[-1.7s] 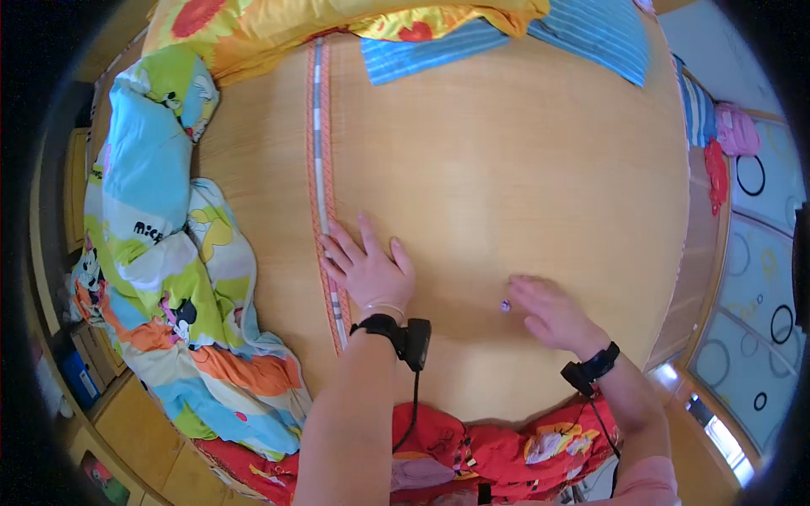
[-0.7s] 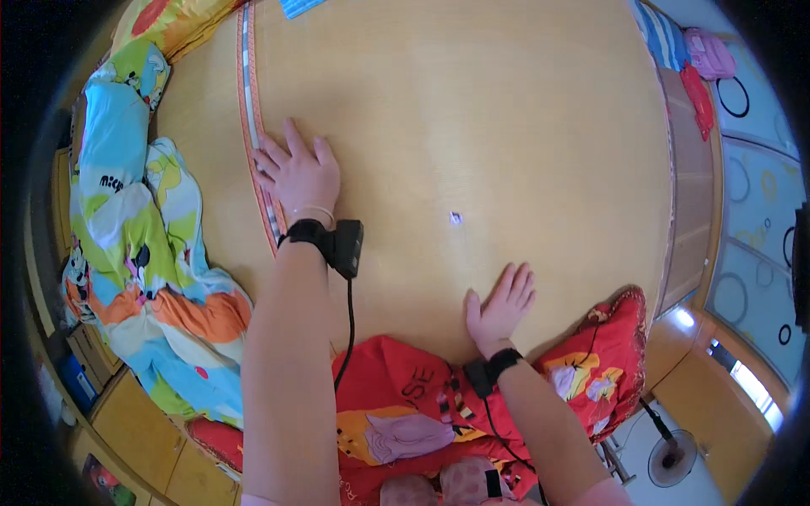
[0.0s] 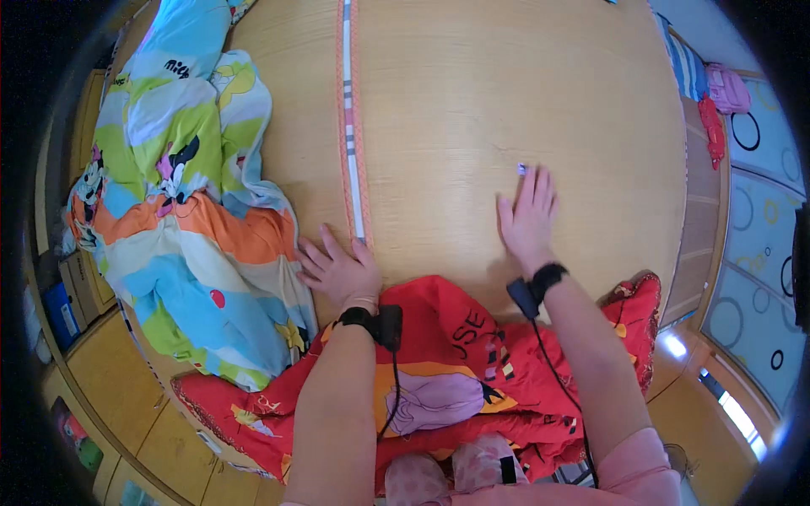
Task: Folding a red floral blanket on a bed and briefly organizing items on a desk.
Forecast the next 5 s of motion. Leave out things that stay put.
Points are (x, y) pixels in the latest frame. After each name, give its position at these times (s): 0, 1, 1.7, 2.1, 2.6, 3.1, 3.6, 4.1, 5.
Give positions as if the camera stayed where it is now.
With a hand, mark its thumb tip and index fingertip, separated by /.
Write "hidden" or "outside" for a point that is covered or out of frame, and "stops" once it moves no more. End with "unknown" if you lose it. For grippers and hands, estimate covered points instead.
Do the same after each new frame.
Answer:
right hand: (503, 196)/(535, 167) (515, 159)/(546, 141) (475, 230)/(455, 195) (448, 136)/(464, 82) (445, 112)/(437, 96) (490, 186)/(512, 135) (479, 148)/(477, 135) (508, 159)/(510, 154) (467, 137)/(468, 132)

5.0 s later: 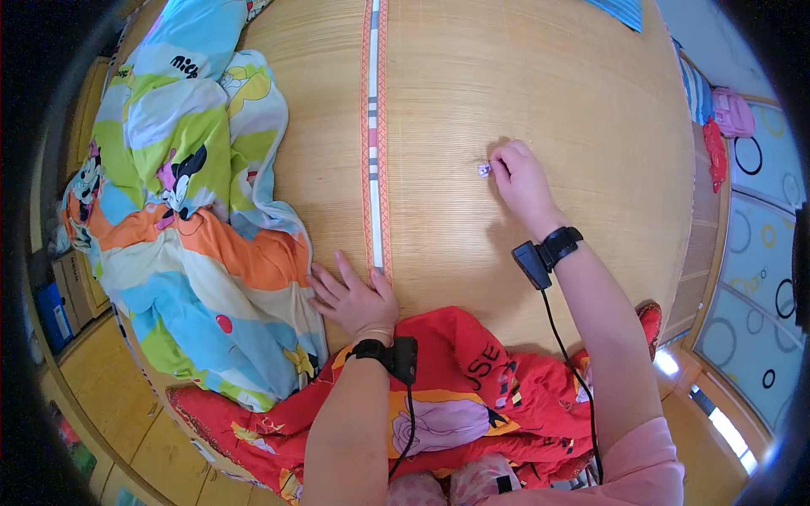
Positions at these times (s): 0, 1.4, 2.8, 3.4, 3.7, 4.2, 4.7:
small purple-white paper scrap: (483, 170) hidden hidden hidden (428, 97) hidden hidden
right hand: (493, 165)/(495, 159) (486, 137)/(487, 132) (479, 124)/(482, 107) (464, 109)/(469, 108) (412, 96)/(410, 89) (398, 118)/(384, 93) (509, 149)/(495, 120)

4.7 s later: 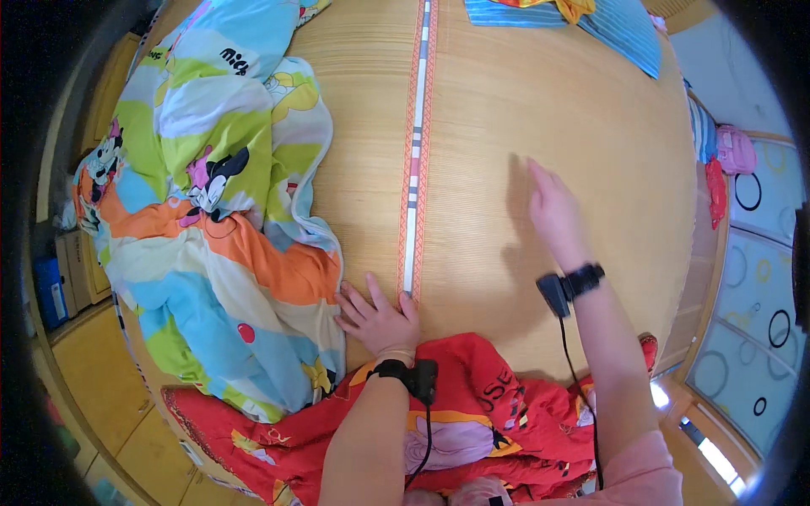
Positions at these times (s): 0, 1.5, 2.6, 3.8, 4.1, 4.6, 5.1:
left hand: (403, 294)/(369, 274) (398, 292)/(365, 272) (398, 292)/(363, 271) (420, 316)/(392, 289) outside outside outside
right hand: (539, 190)/(529, 161) (527, 288)/(541, 253) (518, 193)/(530, 196) (579, 455)/(567, 471) outside outside outside

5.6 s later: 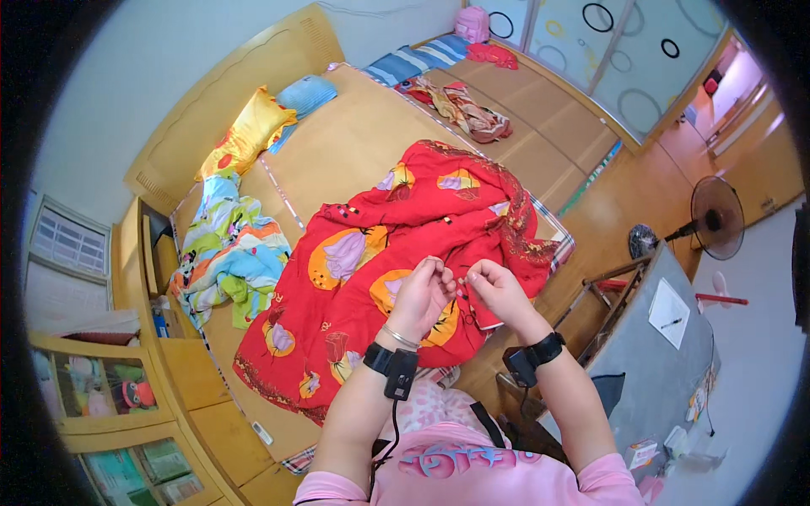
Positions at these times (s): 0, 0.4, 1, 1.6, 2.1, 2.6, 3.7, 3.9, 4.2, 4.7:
pink plastic bin: hidden (644, 495) (644, 495) (644, 495) (644, 495) (648, 491) (639, 477) stops
white tissue: hidden hidden (648, 495) (648, 495) (648, 495) (648, 495) (642, 480) stops
left hand: (432, 259)/(438, 269) (478, 294)/(493, 296) (521, 401)/(529, 409) (607, 487)/(600, 489) (634, 504)/(630, 501) (629, 502)/(637, 497) (622, 488)/(629, 481) (621, 487)/(628, 480) (621, 486)/(629, 481) (635, 483)/(640, 478)
right hand: (468, 276)/(466, 283) (495, 300)/(496, 294) (545, 421)/(537, 423) (619, 485)/(619, 480) outside outside/(644, 503) (635, 491)/(640, 484) (637, 492)/(642, 485) (634, 484)/(639, 480) (637, 485)/(637, 482)

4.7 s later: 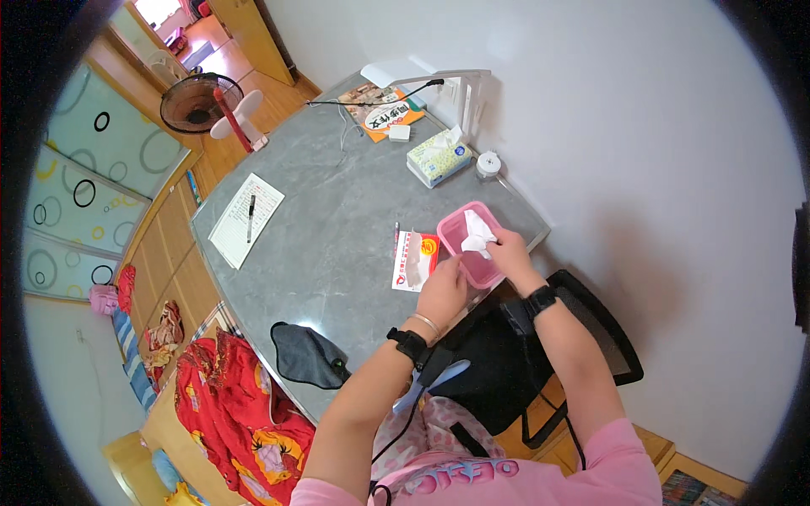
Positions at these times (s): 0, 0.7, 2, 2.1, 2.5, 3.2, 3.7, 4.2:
white tissue: (477, 234) (463, 264) (462, 299) (475, 302) (483, 311) (492, 256) (481, 249) (492, 259)
left hand: (463, 273)/(462, 256) (465, 272)/(469, 258) (465, 302)/(471, 290) (473, 301)/(478, 292) (486, 313)/(492, 307) (470, 286)/(456, 268) (471, 299)/(458, 289) (492, 286)/(467, 257)
right hand: (488, 243)/(485, 240) (477, 285)/(474, 253) (484, 308)/(470, 300) (493, 297)/(470, 289) (491, 296)/(472, 285) (494, 261)/(495, 258) (493, 247)/(491, 240) (518, 273)/(517, 266)

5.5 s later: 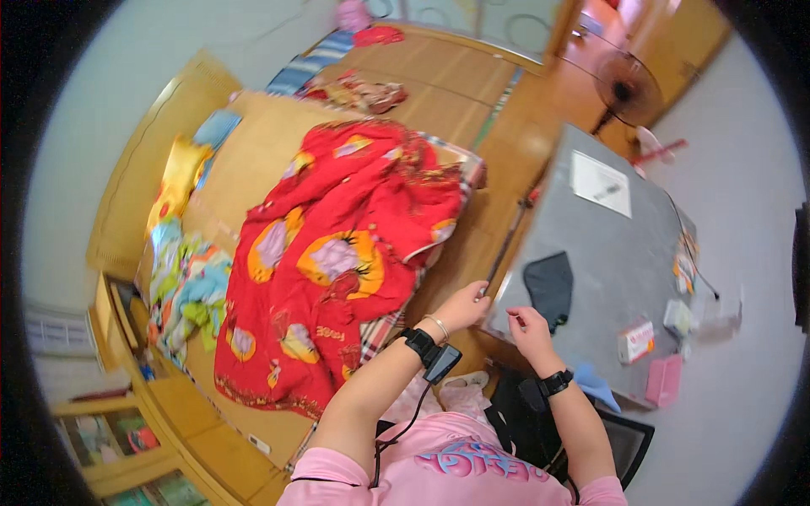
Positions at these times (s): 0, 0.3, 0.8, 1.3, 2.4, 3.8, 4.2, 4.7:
red floral blanket: (332, 253) (332, 253) (332, 253) (326, 294) (319, 309) (333, 306) (335, 306) (336, 291)
left hand: (487, 300)/(483, 284) (366, 300)/(363, 292) (311, 331)/(305, 335) (299, 386)/(304, 405) (261, 408)/(264, 411) (328, 382)/(351, 388) (321, 383)/(330, 374) (284, 377)/(292, 369)
right hand: (510, 318)/(509, 312) (402, 298)/(402, 291) (351, 309)/(350, 304) (320, 343)/(308, 328) (291, 378)/(287, 366) (328, 343)/(328, 346) (345, 346)/(346, 353) (389, 265)/(383, 273)

